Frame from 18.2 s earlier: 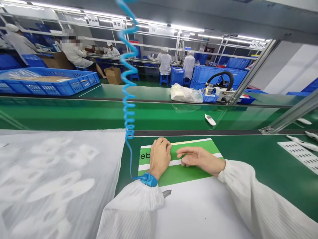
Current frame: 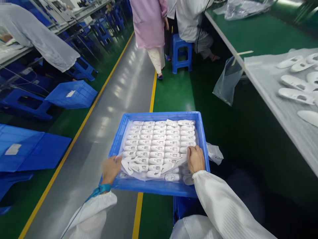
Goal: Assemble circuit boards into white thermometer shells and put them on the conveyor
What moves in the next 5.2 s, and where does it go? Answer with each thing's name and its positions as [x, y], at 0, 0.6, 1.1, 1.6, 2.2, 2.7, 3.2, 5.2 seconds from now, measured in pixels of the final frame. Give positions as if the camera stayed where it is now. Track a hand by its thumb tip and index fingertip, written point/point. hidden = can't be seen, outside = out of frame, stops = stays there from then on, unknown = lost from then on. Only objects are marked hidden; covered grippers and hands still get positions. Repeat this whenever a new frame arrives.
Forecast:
white foam sheet with thermometer shells: [159, 149] [161, 142] [161, 138] [162, 139] [157, 142] [156, 143] [156, 142] outside
left hand: [121, 156]/[119, 159] [129, 136]/[126, 135] [135, 125]/[132, 123] [135, 125]/[132, 124] [127, 132]/[124, 130] [118, 150]/[119, 149] [118, 150]/[119, 150] outside
right hand: [190, 148]/[188, 149] [190, 128]/[189, 123] [190, 129]/[187, 126] [186, 130]/[180, 127] [186, 132]/[182, 128] [186, 126]/[187, 122] [187, 128]/[186, 128] unknown

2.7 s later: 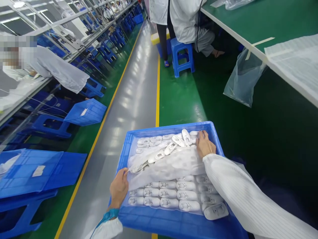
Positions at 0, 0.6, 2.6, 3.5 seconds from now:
white foam sheet with thermometer shells: [166, 159] [166, 159] outside outside
right hand: [198, 139]/[199, 132] [199, 141]/[198, 140] unknown

